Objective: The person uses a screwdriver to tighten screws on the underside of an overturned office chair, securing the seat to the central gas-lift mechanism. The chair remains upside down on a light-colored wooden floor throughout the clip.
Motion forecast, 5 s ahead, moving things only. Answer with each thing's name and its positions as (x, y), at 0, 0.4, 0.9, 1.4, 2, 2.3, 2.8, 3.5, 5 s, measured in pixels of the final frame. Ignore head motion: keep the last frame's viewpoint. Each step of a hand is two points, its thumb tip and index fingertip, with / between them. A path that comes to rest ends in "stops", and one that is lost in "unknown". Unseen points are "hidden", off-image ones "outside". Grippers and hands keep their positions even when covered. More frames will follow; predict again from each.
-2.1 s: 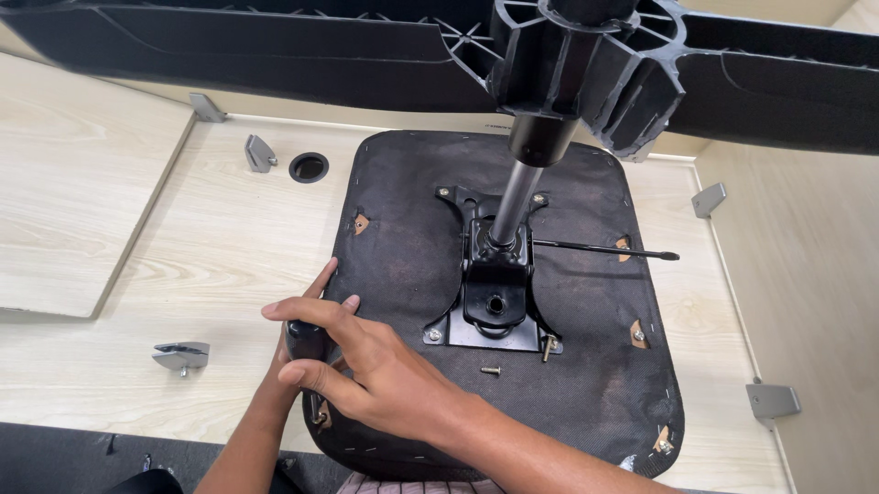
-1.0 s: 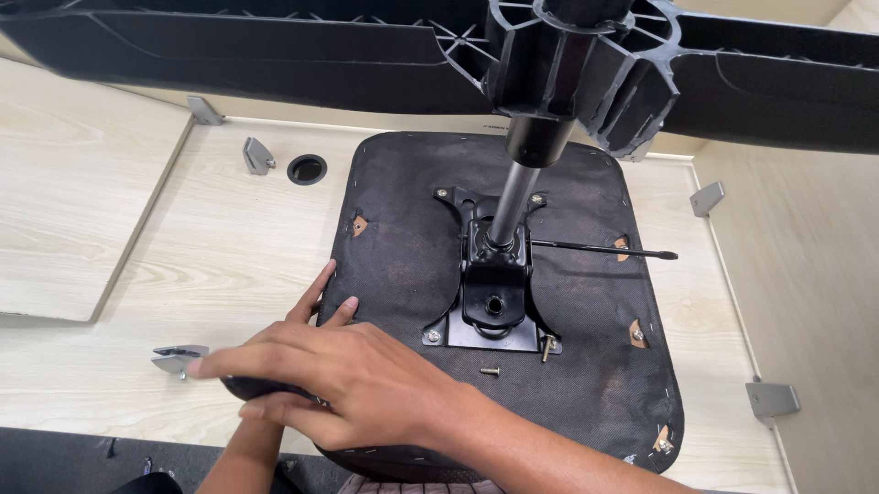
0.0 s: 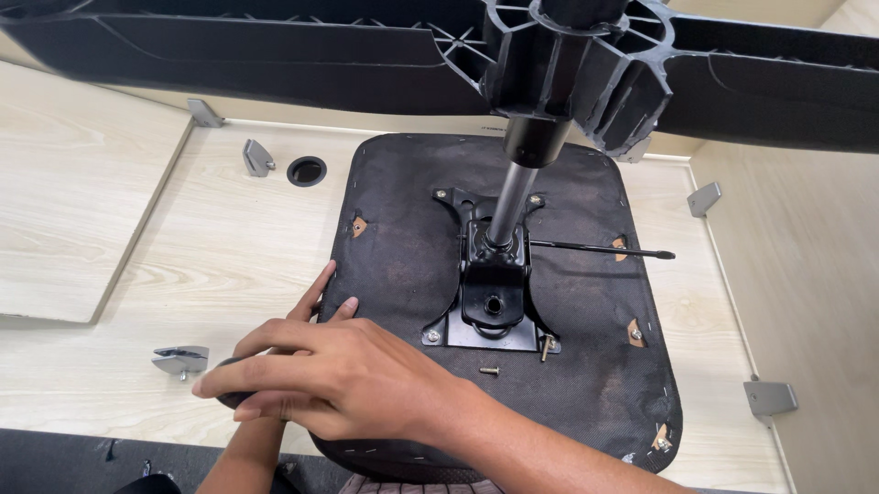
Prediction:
black-handled screwdriver: (247, 399) (265, 385) (274, 391) (279, 397) (271, 401) (264, 385) (264, 388) (264, 398) (283, 393)
left hand: (357, 311)/(336, 268) (358, 312)/(336, 268) (358, 311)/(336, 267) (361, 307)/(340, 268) (357, 309)/(337, 269) (358, 309)/(335, 267) (357, 307)/(336, 263) (356, 317)/(345, 283) (352, 312)/(333, 272)
right hand: (245, 415)/(213, 386) (258, 417)/(227, 366) (242, 446)/(231, 372) (261, 441)/(240, 378) (256, 445)/(230, 389) (263, 418)/(223, 386) (261, 429)/(222, 391) (255, 430)/(243, 388) (276, 401)/(260, 368)

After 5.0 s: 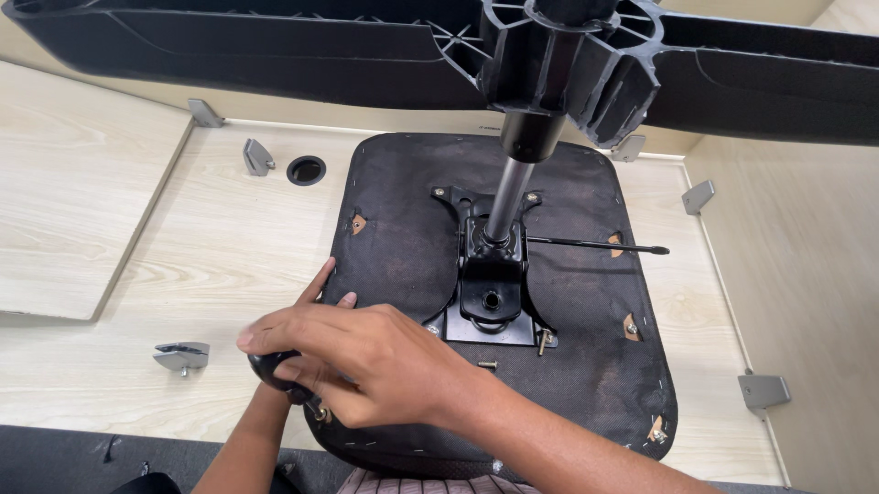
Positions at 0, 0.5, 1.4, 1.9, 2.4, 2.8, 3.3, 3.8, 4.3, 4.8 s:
black-handled screwdriver: (282, 375) (283, 382) (289, 373) (283, 375) (283, 383) (280, 387) (270, 384) (268, 380) (266, 370) (260, 400)
left hand: (351, 305)/(332, 266) (352, 309)/(339, 271) (350, 306)/(340, 267) (353, 315)/(352, 280) (353, 304)/(335, 269) stops
right hand: (274, 382)/(259, 351) (287, 379)/(245, 356) (266, 416)/(261, 352) (262, 412)/(243, 356) (271, 410)/(246, 369) (262, 424)/(249, 369) (274, 400)/(255, 367) (275, 400)/(236, 378) (262, 414)/(240, 390) (266, 401)/(236, 377)

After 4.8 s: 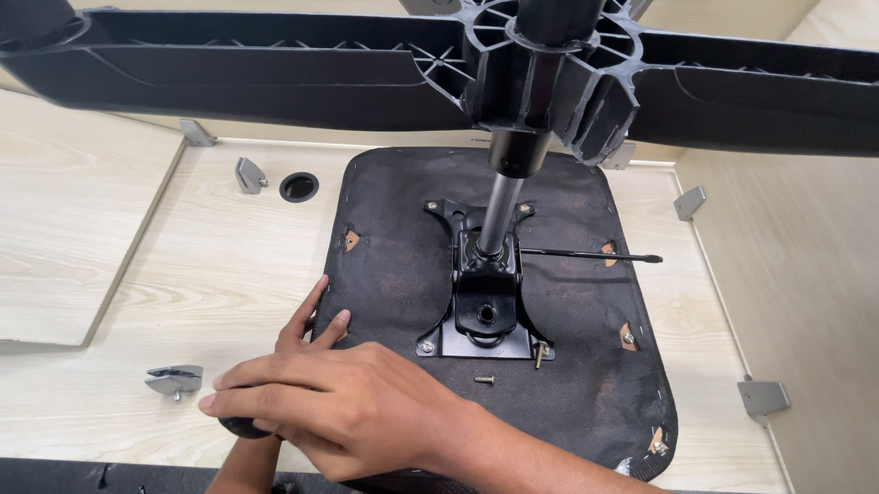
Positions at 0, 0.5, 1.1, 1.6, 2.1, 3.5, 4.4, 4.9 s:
black-handled screwdriver: (250, 424) (248, 423) (250, 413) (247, 413) (259, 418) (277, 414) (246, 423) (246, 430)
right hand: (256, 425)/(225, 401) (248, 466)/(226, 428) (272, 434)/(215, 407) (272, 427)/(227, 410) (253, 450)/(224, 398) (251, 458)/(252, 400) (249, 420)/(222, 409) (265, 441)/(221, 421)

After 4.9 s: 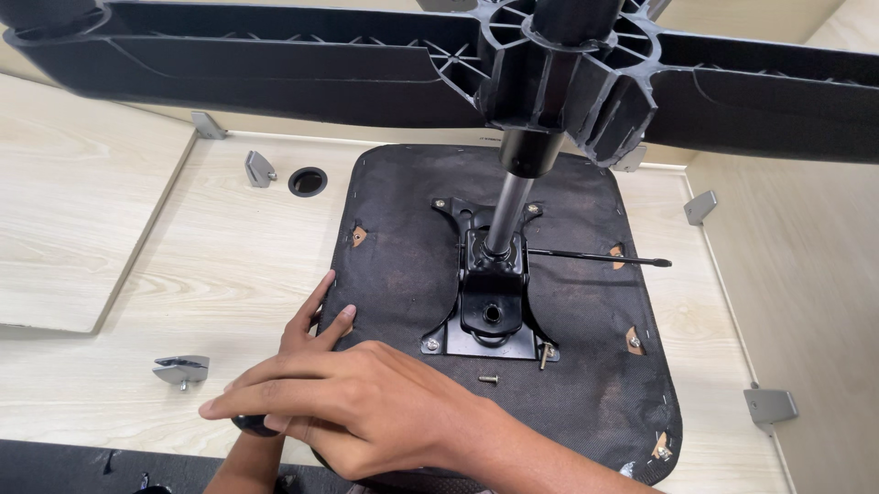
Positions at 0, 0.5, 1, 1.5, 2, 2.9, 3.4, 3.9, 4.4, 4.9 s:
black-handled screwdriver: (255, 424) (274, 410) (291, 408) (273, 416) (269, 430) (260, 427) (273, 414) (265, 432) (256, 431) (287, 401)
left hand: (357, 308)/(338, 277) (357, 311)/(339, 278) (359, 310)/(337, 278) (357, 309)/(338, 279) (352, 309)/(335, 281) (355, 308)/(333, 280) (357, 308)/(337, 278) (352, 304)/(338, 277) (338, 303)/(338, 280) (343, 302)/(338, 282)
right hand: (274, 435)/(231, 414) (263, 442)/(250, 399) (273, 449)/(256, 390) (279, 429)/(244, 401) (267, 453)/(248, 425) (279, 435)/(238, 411) (261, 456)/(257, 393) (289, 437)/(243, 422) (260, 449)/(233, 423) (266, 452)/(264, 386)

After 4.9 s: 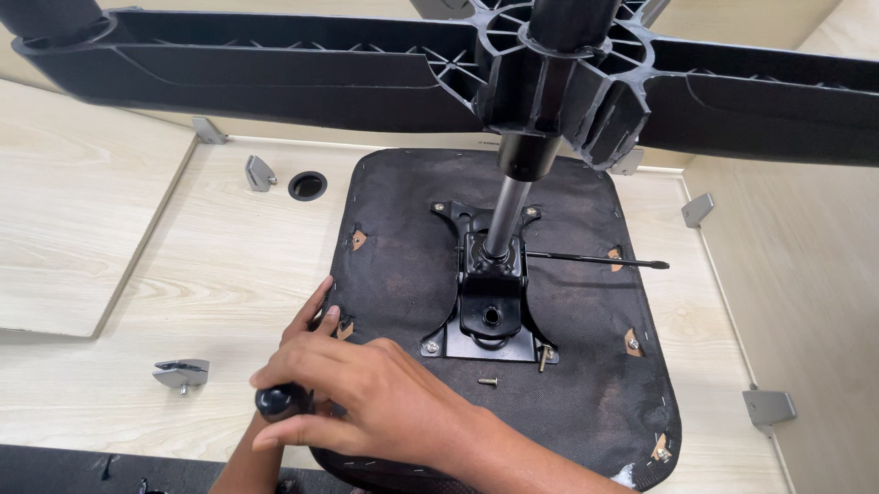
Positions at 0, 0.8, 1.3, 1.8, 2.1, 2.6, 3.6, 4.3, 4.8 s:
black-handled screwdriver: (286, 402) (311, 358) (344, 352) (381, 343) (391, 338) (423, 310) (440, 317) (436, 308) (406, 275)
small metal screw: (488, 381) (488, 381) (488, 381) (488, 381) (488, 381) hidden hidden (373, 311) (329, 318)
left hand: (341, 305)/(337, 285) (351, 326)/(333, 281) (338, 310)/(332, 279) (338, 305)/(332, 280) (338, 306)/(331, 281) (345, 316)/(341, 292) (486, 405)/(475, 359) (379, 324)/(368, 306) (332, 326)/(329, 319)
right hand: (266, 452)/(264, 387) (288, 377)/(301, 324) (328, 316)/(358, 301) (393, 278)/(407, 296) (406, 274)/(418, 291) (440, 232)/(424, 237) (425, 232)/(409, 239) (418, 246)/(422, 210) (410, 228)/(423, 204)

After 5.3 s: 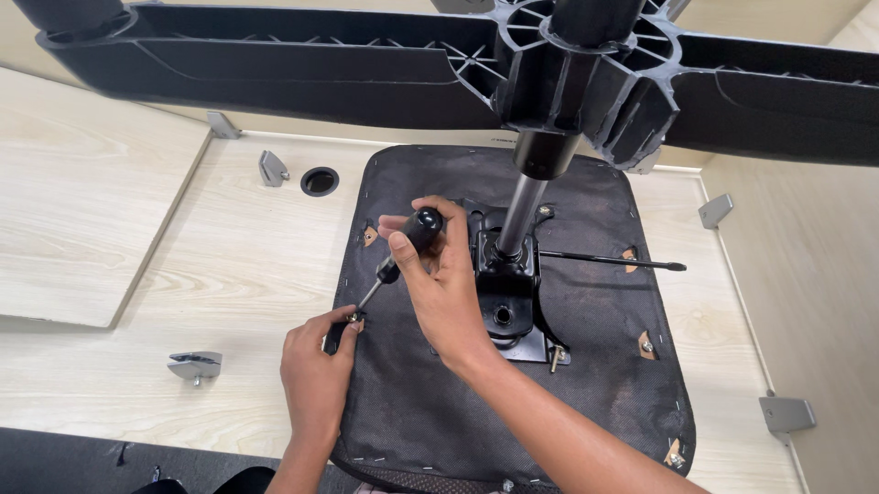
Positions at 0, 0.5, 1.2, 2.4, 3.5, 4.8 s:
black-handled screwdriver: (397, 258) (384, 260) (339, 263) (323, 268) stops
right hand: (394, 237)/(411, 206) (374, 241)/(392, 206) (316, 278)/(306, 234) (301, 284)/(296, 251) (328, 276)/(301, 238) (313, 271)/(308, 243)

